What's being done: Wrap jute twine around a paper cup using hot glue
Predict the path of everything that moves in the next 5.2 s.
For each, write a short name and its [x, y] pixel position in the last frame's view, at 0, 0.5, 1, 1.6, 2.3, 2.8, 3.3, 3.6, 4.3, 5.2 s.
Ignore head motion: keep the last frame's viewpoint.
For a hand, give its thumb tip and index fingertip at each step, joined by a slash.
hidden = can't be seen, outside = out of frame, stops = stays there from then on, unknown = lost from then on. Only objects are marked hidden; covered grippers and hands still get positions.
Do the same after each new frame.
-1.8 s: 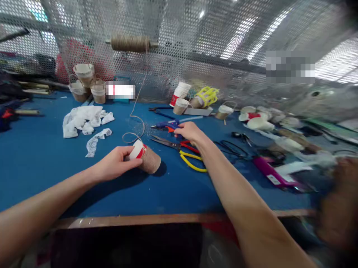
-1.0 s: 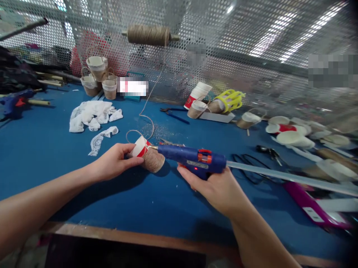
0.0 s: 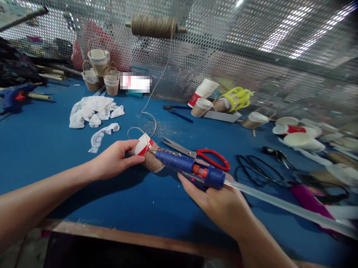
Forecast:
blue hot glue gun: [194, 169] [192, 172] [198, 166] [199, 164] [199, 162] [201, 158] [200, 157] [200, 159] [194, 169] [197, 158]
right hand: [183, 174]/[177, 174] [184, 176]/[176, 177] [193, 174]/[175, 176] [187, 174]/[180, 171] [185, 168]/[185, 171] [185, 167]/[202, 186] [185, 167]/[197, 180] [183, 167]/[192, 179] [190, 179]/[177, 178] [184, 166]/[194, 181]

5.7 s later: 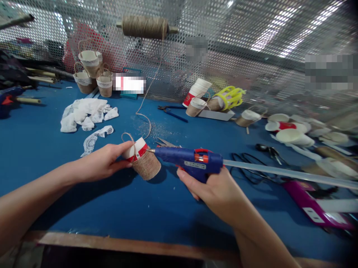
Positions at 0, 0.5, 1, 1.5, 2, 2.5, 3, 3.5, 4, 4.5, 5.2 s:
blue hot glue gun: [192, 160] [193, 160] [193, 157] [195, 162] [195, 160] [196, 163] [194, 167] [190, 175] [181, 179] [184, 167] [187, 153]
left hand: [133, 162]/[139, 157] [134, 163]/[138, 157] [133, 162]/[139, 155] [134, 163]/[143, 153] [133, 163]/[142, 153] [133, 164]/[140, 155] [135, 164]/[142, 157] [136, 163]/[143, 155] [137, 163]/[142, 152] [138, 164]/[145, 152] [135, 162]/[142, 152]
right hand: [176, 168]/[181, 174] [177, 168]/[183, 172] [178, 168]/[186, 174] [178, 171]/[186, 176] [180, 171]/[187, 178] [178, 170]/[193, 183] [189, 176]/[178, 177] [184, 186]/[173, 184] [177, 182]/[172, 186] unknown

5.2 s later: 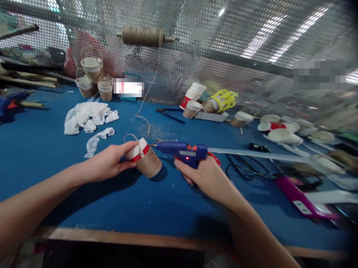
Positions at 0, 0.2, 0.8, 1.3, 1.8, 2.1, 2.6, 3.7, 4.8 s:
twine-wrapped paper cup: [145, 158] [145, 158] [146, 161] [148, 163] [151, 166] [151, 168] [152, 169] [154, 170] [149, 170]
blue hot glue gun: [185, 151] [186, 144] [184, 132] [186, 137] stops
jute twine strand: [147, 122] [147, 122] [147, 122] [143, 124] [152, 129] [155, 129] [157, 131] [155, 135] [152, 137]
left hand: [137, 161]/[142, 152] [137, 161]/[143, 150] [138, 164]/[146, 151] [140, 167]/[148, 155] [142, 167]/[150, 153] [143, 169]/[151, 156] [142, 169]/[150, 159] [141, 171]/[148, 162] [149, 176]/[147, 174]
right hand: [174, 160]/[182, 170] [177, 151]/[182, 160] [184, 132]/[186, 132] [134, 139]/[135, 145] [165, 144]/[168, 148] [166, 144]/[168, 148] [167, 147]/[170, 153] [164, 147]/[166, 159] [158, 152]/[159, 158]

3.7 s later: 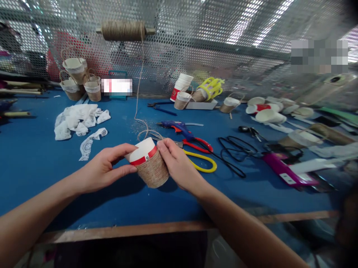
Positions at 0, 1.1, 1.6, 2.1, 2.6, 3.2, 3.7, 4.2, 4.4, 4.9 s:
twine-wrapped paper cup: [149, 164] [144, 164] [145, 167] [143, 165] [145, 168] [144, 167] [143, 155] [142, 154] [141, 151] [140, 150]
blue hot glue gun: [178, 128] [178, 128] [178, 128] [178, 128] [178, 128] [178, 128] [171, 126] [178, 117] [174, 125] [182, 149]
jute twine strand: [148, 130] [145, 133] [145, 135] [144, 136] [143, 133] [143, 134] [138, 124] stops
left hand: [136, 167]/[142, 157] [145, 170]/[144, 168] [146, 173]/[144, 171] [145, 168]/[143, 168] [146, 169]/[143, 170] [144, 167]/[146, 168] [140, 159]/[143, 159] [136, 156]/[136, 158] stops
right hand: [157, 140]/[160, 152] [151, 146]/[152, 151] [151, 148]/[152, 154] [145, 153]/[149, 157] [150, 150]/[152, 155] [147, 151]/[149, 155] [172, 127]/[173, 123] [176, 128]/[180, 121] [167, 139]/[170, 141] [173, 158]/[169, 161]

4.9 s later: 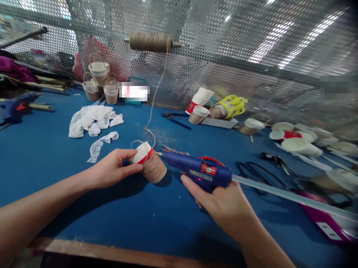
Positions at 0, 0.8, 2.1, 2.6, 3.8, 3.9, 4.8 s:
blue hot glue gun: [199, 170] [196, 177] [202, 174] [202, 172] [199, 175] [197, 178] [203, 169]
left hand: [146, 165]/[147, 168] [146, 166]/[152, 150] [142, 168]/[149, 151] [141, 169]/[147, 151] [143, 170]/[150, 150] stops
right hand: [186, 179]/[181, 180] [188, 187]/[173, 188] [193, 186]/[181, 181] [187, 182]/[183, 186] [189, 185]/[179, 182] [196, 191]/[178, 188] [185, 177]/[190, 190]

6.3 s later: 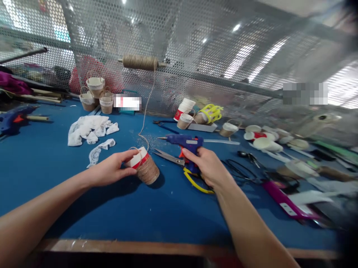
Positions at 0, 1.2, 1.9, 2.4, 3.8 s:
twine-wrapped paper cup: [145, 166] [146, 166] [153, 175] [155, 177] [155, 178]
jute twine strand: [144, 138] [143, 137] [153, 141] [158, 145] [154, 146]
left hand: [139, 169]/[144, 154] [140, 169]/[139, 168] [145, 177]/[145, 178] [145, 181]/[143, 183] [142, 181]/[144, 183]
right hand: [182, 147]/[182, 153] [147, 143]/[149, 146] [161, 150]/[163, 156] [160, 154]/[162, 161] [161, 155]/[164, 166]

